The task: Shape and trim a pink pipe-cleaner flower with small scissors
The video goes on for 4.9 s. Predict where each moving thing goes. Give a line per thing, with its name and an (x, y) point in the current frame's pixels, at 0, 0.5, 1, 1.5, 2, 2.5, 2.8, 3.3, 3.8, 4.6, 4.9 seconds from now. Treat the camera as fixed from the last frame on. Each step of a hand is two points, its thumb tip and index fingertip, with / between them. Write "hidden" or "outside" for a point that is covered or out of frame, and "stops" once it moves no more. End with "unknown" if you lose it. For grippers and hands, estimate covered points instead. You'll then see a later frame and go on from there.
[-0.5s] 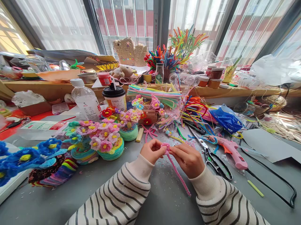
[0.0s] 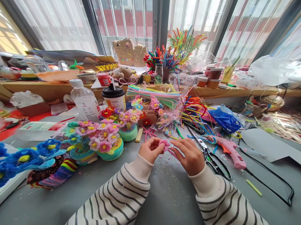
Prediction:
pink pipe-cleaner flower with stem: (165, 144) (166, 148) (166, 149) (165, 149) (165, 149) (164, 146) (158, 141) (165, 144) (165, 147) stops
left hand: (167, 144)/(164, 143) (169, 147)/(165, 147) (168, 148)/(164, 148) (168, 148)/(164, 148) (168, 148)/(164, 149) (166, 145)/(162, 145) (160, 139)/(158, 136) (168, 146)/(163, 145) (168, 146)/(163, 148) stops
right hand: (173, 148)/(170, 142) (172, 150)/(168, 149) (170, 152)/(168, 151) (170, 152)/(168, 151) (170, 152)/(168, 152) (172, 149)/(168, 147) (177, 148)/(174, 142) (171, 151)/(166, 146) (169, 152)/(168, 151) (170, 152)/(169, 153) (170, 152)/(169, 154)

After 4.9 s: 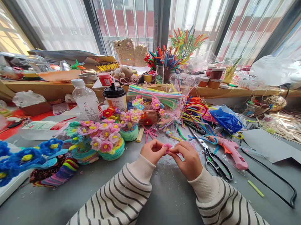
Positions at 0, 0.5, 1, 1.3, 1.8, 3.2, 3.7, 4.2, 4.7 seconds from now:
left hand: (170, 147)/(165, 149) (169, 148)/(165, 149) (170, 148)/(167, 148) (168, 145)/(166, 140) (172, 149)/(165, 145) (170, 146)/(166, 145) (174, 149)/(171, 146) (171, 146)/(167, 142) (172, 146)/(168, 142)
right hand: (171, 152)/(170, 154) (171, 152)/(170, 154) (171, 151)/(170, 153) (174, 149)/(173, 144) (173, 149)/(171, 148) (176, 144)/(173, 147) (174, 146)/(171, 145) stops

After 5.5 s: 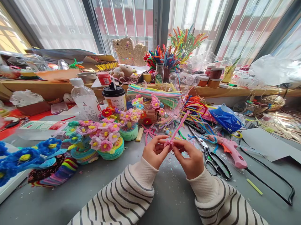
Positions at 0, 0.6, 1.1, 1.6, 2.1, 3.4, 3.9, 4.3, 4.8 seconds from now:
left hand: (172, 146)/(169, 139) (172, 146)/(169, 144) (173, 148)/(168, 147) (170, 145)/(165, 145) (167, 144)/(163, 142) (168, 146)/(165, 145) (168, 145)/(164, 143) (170, 146)/(165, 142) (170, 148)/(167, 147)

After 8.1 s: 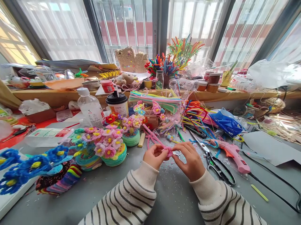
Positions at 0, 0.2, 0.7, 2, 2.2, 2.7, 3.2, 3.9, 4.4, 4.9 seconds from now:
left hand: (170, 150)/(165, 149) (170, 151)/(165, 150) (172, 152)/(167, 150) (172, 151)/(167, 150) (171, 150)/(166, 149) (171, 151)/(167, 148) (170, 154)/(169, 153) (171, 152)/(169, 147) (175, 155)/(168, 150) (172, 152)/(168, 151)
right hand: (174, 154)/(171, 152) (173, 155)/(171, 153) (173, 154)/(171, 153) (175, 155)/(171, 154) (175, 153)/(172, 152) (175, 153)/(171, 152) (173, 154)/(174, 157) (176, 148)/(173, 149) (180, 144)/(180, 161) (173, 152)/(173, 158)

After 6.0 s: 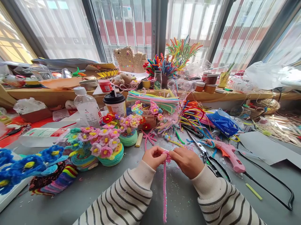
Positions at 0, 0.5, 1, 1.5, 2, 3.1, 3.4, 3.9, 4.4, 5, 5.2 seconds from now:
left hand: (169, 154)/(165, 155) (170, 154)/(166, 154) (170, 155)/(165, 154) (170, 155)/(165, 154) (169, 153)/(164, 153) (171, 152)/(167, 149) (172, 155)/(167, 151) (171, 155)/(167, 154) (170, 155)/(168, 157) (170, 161)/(167, 159) (171, 161)/(167, 160)
right hand: (171, 156)/(168, 156) (169, 160)/(170, 158) (169, 159)/(172, 162) (169, 158)/(173, 161) (175, 153)/(171, 155) (173, 153)/(170, 153) (172, 155)/(170, 155) (171, 154)/(169, 151) (173, 157)/(166, 152) (173, 159)/(169, 160) (172, 160)/(170, 161)

